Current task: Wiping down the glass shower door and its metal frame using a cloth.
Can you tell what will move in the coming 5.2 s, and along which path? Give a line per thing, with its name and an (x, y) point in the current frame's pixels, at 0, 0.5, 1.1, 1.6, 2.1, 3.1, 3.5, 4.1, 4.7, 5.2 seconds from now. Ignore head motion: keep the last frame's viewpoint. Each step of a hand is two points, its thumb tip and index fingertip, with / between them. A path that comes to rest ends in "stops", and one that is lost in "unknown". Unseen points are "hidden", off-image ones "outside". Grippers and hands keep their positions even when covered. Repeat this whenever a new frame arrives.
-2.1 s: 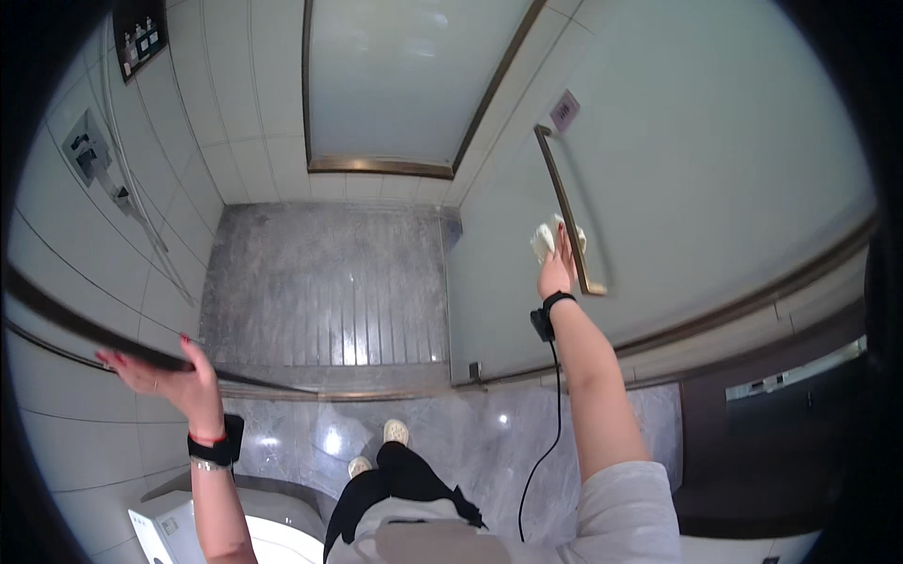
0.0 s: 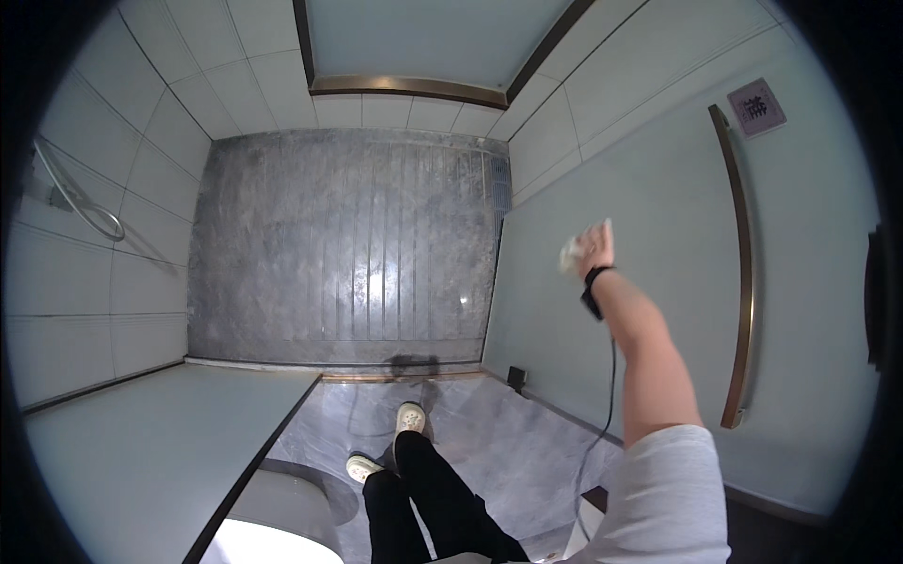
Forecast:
white cleaning cloth: (574, 254) (553, 188) (443, 371) (320, 370) outside hidden hidden hidden hidden hidden
right hand: (566, 241)/(563, 224) (550, 212)/(552, 197) (456, 369)/(449, 362) (353, 360)/(314, 353) outside unknown

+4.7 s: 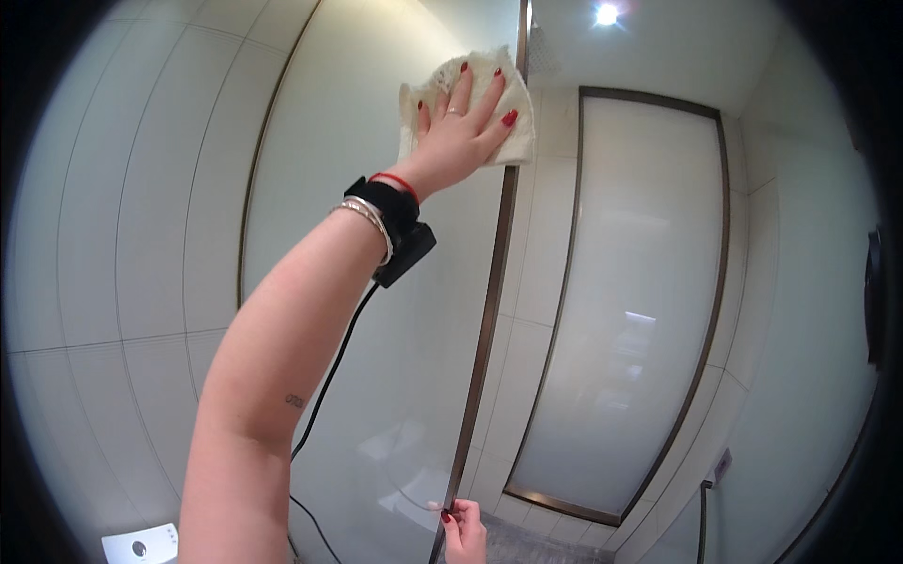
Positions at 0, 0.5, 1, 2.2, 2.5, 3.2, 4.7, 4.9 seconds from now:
white cleaning cloth: (467, 109) (430, 101) (386, 113) (516, 226) (456, 219) (279, 247) (265, 245) (262, 261)
left hand: (512, 121)/(499, 76) (452, 108)/(455, 75) (396, 116)/(398, 95) (564, 253)/(569, 191) (481, 223)/(488, 171) (289, 243)/(280, 229) (287, 253)/(286, 243) (264, 263)/(262, 255)
right hand: (445, 514)/(449, 505) (457, 515)/(458, 503) (526, 518)/(524, 509) (482, 502)/(465, 502) (482, 497)/(465, 497) (466, 498)/(465, 497) (456, 506)/(450, 504) (459, 506)/(454, 502)

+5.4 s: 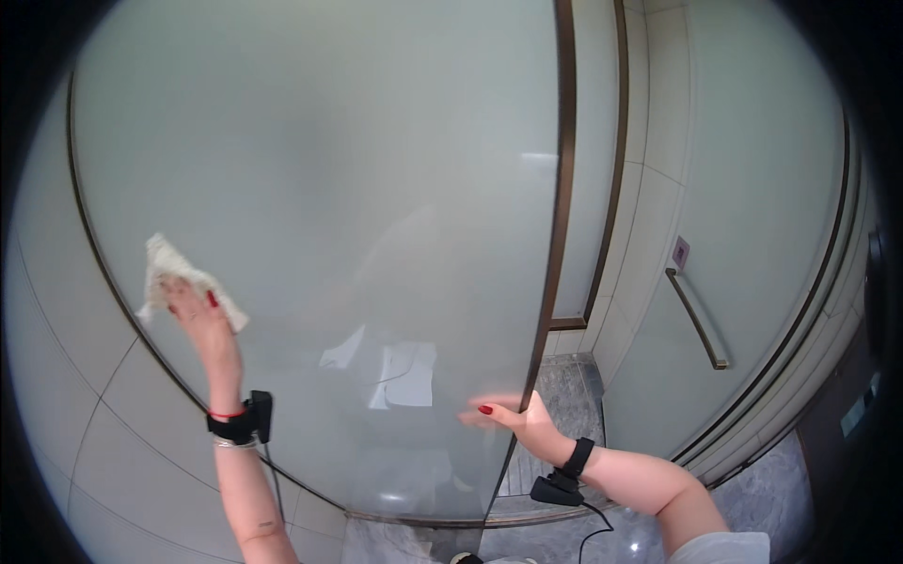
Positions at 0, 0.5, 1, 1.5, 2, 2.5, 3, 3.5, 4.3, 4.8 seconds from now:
white cleaning cloth: (186, 282) (492, 253) (213, 210) (136, 331) (304, 333) (402, 356) (145, 355) (223, 370) (360, 420) (193, 397)
left hand: (208, 291)/(177, 268) (537, 298)/(558, 234) (255, 217)/(219, 166) (144, 329)/(131, 324) (352, 347)/(303, 317) (446, 375)/(428, 333) (157, 344)/(146, 341) (244, 374)/(213, 368) (391, 433)/(382, 407) (201, 389)/(193, 385)
right hand: (482, 404)/(470, 402) (482, 398)/(472, 397) (489, 402)/(478, 405) (487, 408)/(476, 414) (519, 393)/(470, 395) (542, 375)/(481, 393) (539, 387)/(477, 412) (534, 388)/(475, 410) (537, 376)/(470, 405) (541, 379)/(477, 406)

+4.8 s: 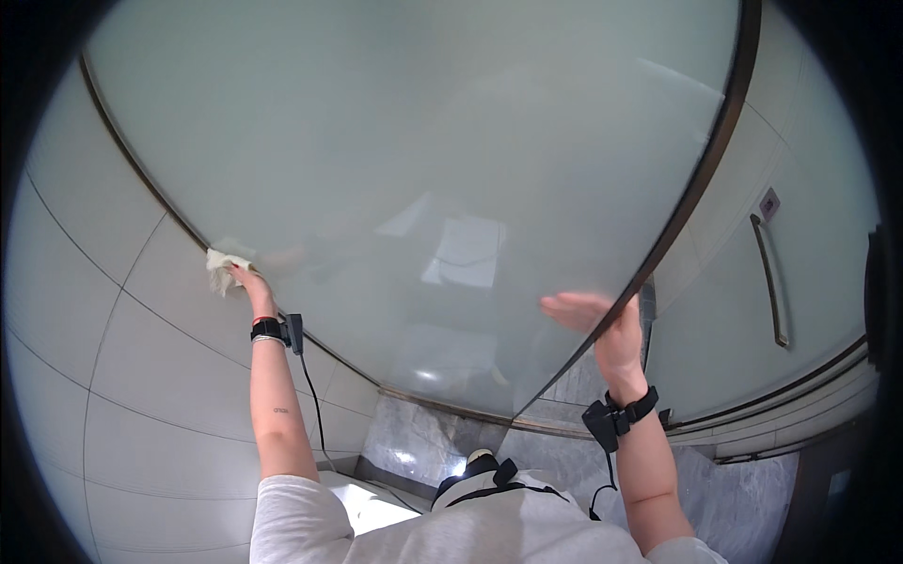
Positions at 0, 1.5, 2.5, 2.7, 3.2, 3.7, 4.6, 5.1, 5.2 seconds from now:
white cleaning cloth: (226, 269) (231, 273) (349, 331) (223, 262) (398, 364) (303, 279) (319, 285) (479, 370) (451, 362)
left hand: (234, 260)/(228, 256) (243, 269)/(231, 268) (324, 317)/(346, 307) (234, 253)/(242, 241) (382, 342)/(395, 330) (302, 257)/(319, 244) (344, 293)/(322, 287) (477, 392)/(489, 377) (454, 381)/(462, 364)
right hand: (634, 282)/(556, 297) (650, 298)/(568, 284) (644, 298)/(568, 289) (642, 299)/(568, 288) (636, 296)/(561, 284) (630, 294)/(563, 289) (636, 289)/(562, 280) (624, 288)/(552, 278) (626, 287)/(555, 277)

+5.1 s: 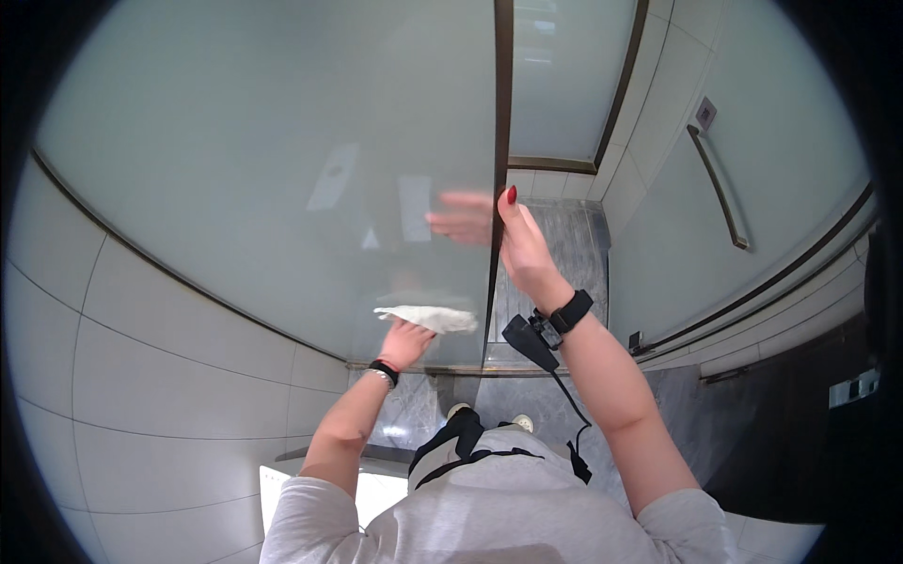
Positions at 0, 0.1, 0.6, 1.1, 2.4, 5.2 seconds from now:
white cleaning cloth: (426, 319) (396, 316) (387, 262) (432, 314) (489, 329) (303, 339)
left hand: (429, 342)/(438, 325) (403, 334)/(408, 316) (434, 280)/(432, 252) (461, 320)/(454, 307) (466, 303)/(488, 296) (334, 306)/(345, 300)
right hand: (515, 185)/(446, 196) (519, 185)/(451, 195) (511, 187)/(454, 185) (530, 185)/(469, 181) (599, 203)/(544, 179) (584, 217)/(533, 194)

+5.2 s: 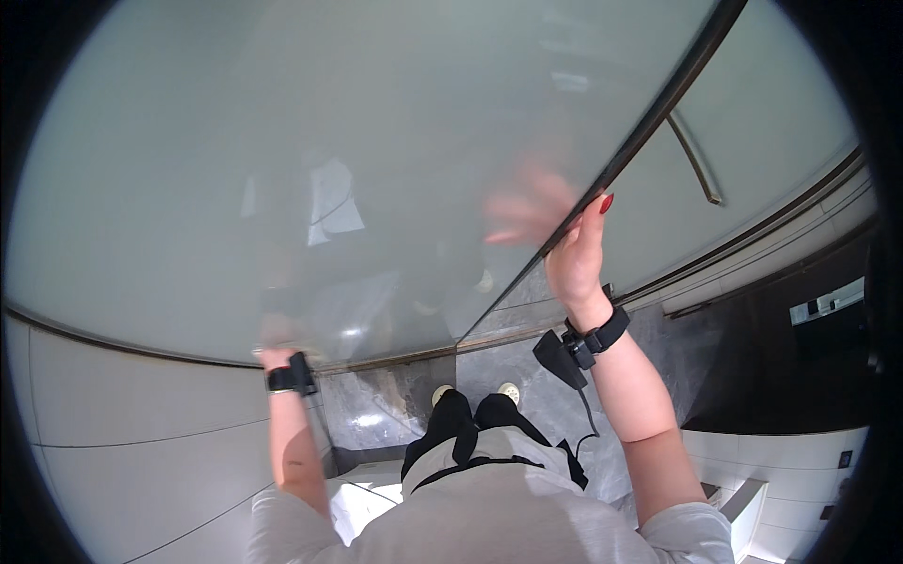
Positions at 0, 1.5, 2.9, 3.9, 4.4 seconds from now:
white cleaning cloth: (277, 351) (603, 308) (480, 136) (233, 108) (193, 135)
left hand: (304, 309)/(315, 300) (585, 287)/(606, 281) (474, 147)/(458, 141) (387, 206)/(364, 213) (325, 252)/(307, 256)
right hand: (624, 204)/(546, 170) (631, 282)/(598, 287) (492, 109)/(469, 126) (236, 89)/(225, 103) (200, 121)/(197, 108)

